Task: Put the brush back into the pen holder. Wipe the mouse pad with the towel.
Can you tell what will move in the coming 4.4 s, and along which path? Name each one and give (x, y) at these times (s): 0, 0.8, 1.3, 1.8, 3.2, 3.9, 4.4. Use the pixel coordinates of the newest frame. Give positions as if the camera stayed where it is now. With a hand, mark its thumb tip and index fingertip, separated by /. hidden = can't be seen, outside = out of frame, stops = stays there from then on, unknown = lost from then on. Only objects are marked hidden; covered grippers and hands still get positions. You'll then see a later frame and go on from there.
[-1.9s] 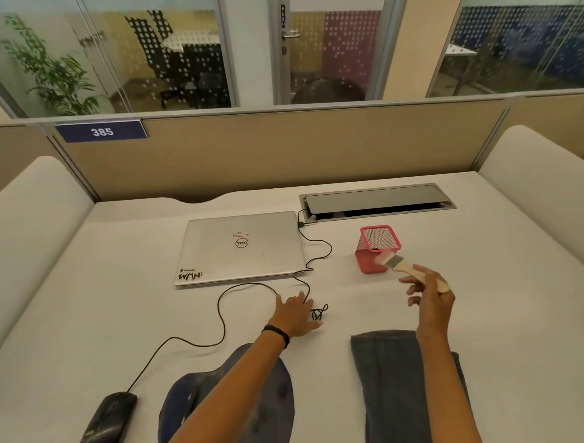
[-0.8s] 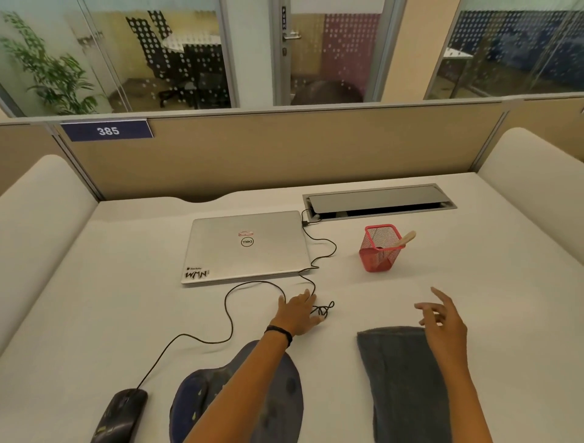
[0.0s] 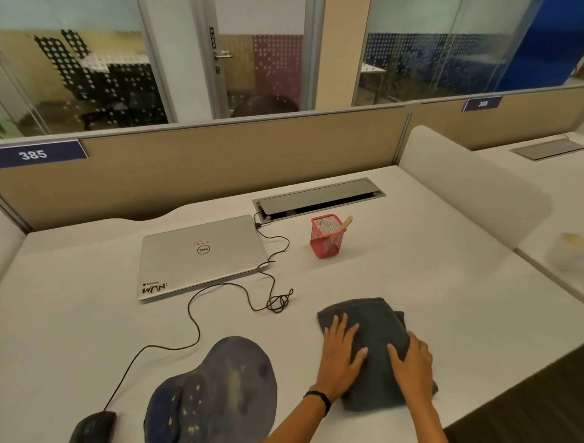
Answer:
dark gray towel: (374, 353) (352, 354) (350, 355) (296, 354) (238, 362) (233, 412) (249, 406)
left hand: (370, 347)/(357, 320) (322, 327)/(336, 320) (317, 335)/(308, 326) (281, 333)/(281, 315) outside/(160, 376) stops
right hand: (390, 345)/(409, 335) (333, 357)/(361, 328) (347, 355)/(350, 337) (280, 347)/(284, 338) (224, 370)/(197, 354) (210, 429)/(180, 427) (218, 387)/(204, 376)

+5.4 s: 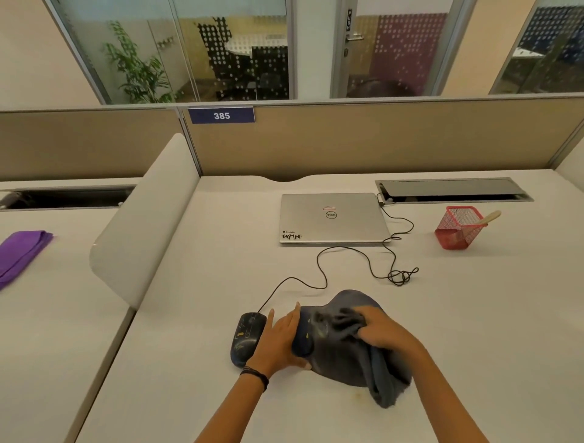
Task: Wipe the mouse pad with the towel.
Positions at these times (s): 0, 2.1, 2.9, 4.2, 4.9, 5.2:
dark gray towel: (370, 351) (359, 331) (322, 345) (340, 367) (363, 387) (358, 325)
right hand: (349, 326)/(338, 313) (360, 310)/(355, 293) (312, 322)/(313, 296) (330, 345)/(318, 328) (338, 370)/(323, 364) (348, 302)/(329, 284)

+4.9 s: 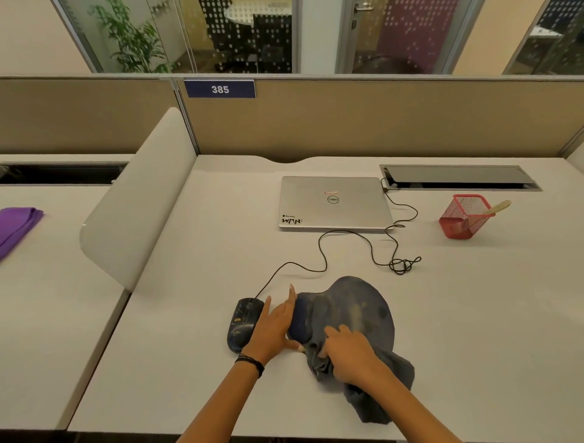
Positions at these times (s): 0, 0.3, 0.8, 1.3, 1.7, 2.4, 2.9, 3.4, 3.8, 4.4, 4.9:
dark gray towel: (360, 375) (359, 314) (345, 335) (347, 320) (335, 344) (344, 328) (339, 336) (337, 336) (336, 318) (341, 347) (353, 382)
right hand: (336, 357)/(321, 350) (349, 291)/(330, 272) (337, 319)/(322, 299) (337, 302)/(327, 277) (325, 326)/(319, 310) (329, 309)/(317, 290) (329, 318)/(312, 304) (327, 315)/(314, 307) (329, 297)/(318, 290) (329, 326)/(318, 324) (336, 362)/(318, 363)

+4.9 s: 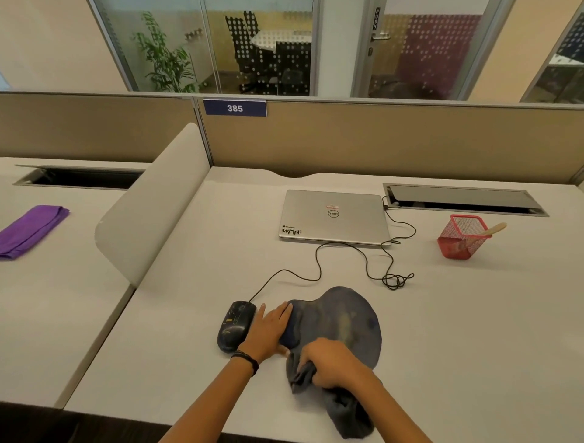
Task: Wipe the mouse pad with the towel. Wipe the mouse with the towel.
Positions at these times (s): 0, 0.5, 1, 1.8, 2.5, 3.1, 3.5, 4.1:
dark gray towel: (333, 391) (343, 382) (323, 332) (351, 332) (280, 304) (252, 321) (252, 316) (252, 308)
left hand: (292, 346)/(290, 300) (294, 348)/(292, 300) (295, 348)/(294, 298) (293, 343)/(291, 300) (230, 338)/(209, 316) (226, 346)/(205, 318) (234, 340)/(220, 319) (239, 330)/(224, 322)
right hand: (318, 369)/(301, 369) (327, 356)/(311, 352) (314, 313)/(304, 298) (337, 307)/(331, 297) (275, 300)/(251, 282) (238, 326)/(215, 330) (244, 313)/(216, 321) (245, 317)/(226, 312)

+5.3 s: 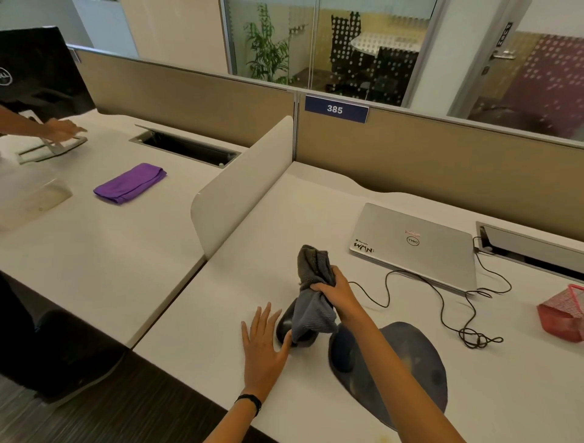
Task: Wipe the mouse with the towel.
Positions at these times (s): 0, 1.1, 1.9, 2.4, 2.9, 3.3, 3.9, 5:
dark gray towel: (313, 294) (304, 313) (302, 316) (313, 330) (305, 324) (297, 329) (296, 329) (313, 302)
right hand: (311, 284)/(317, 269) (300, 299)/(298, 288) (300, 302)/(297, 290) (306, 316)/(301, 304) (301, 309)/(296, 298) (292, 310)/(291, 300) (284, 318)/(289, 294) (316, 295)/(317, 282)

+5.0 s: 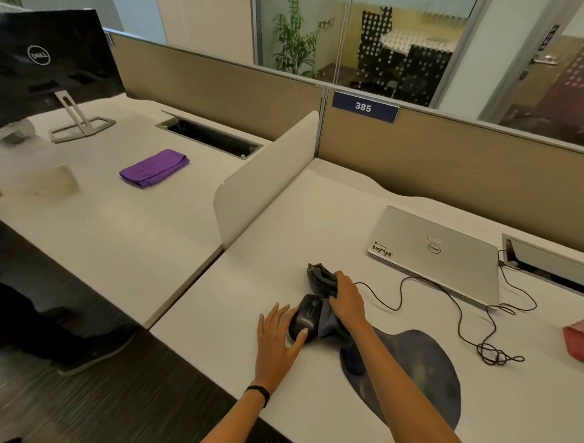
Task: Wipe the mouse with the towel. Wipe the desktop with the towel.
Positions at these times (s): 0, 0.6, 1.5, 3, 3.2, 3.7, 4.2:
dark gray towel: (329, 301) (335, 308) (432, 326) outside outside outside outside
blue-gray mouse pad with wrist rest: (405, 378) (405, 378) (405, 378) (404, 380) (406, 381) (436, 360) (468, 276)
left hand: (305, 328)/(296, 307) (306, 329)/(296, 307) (310, 326)/(302, 309) (362, 345)/(352, 320) (361, 346)/(355, 318) (397, 319)/(402, 302) (441, 255)/(443, 236)
right hand: (332, 295)/(333, 281) (334, 297)/(336, 285) (430, 310)/(446, 300) (456, 391)/(445, 392) (455, 390)/(446, 393) (527, 402)/(523, 386) outside

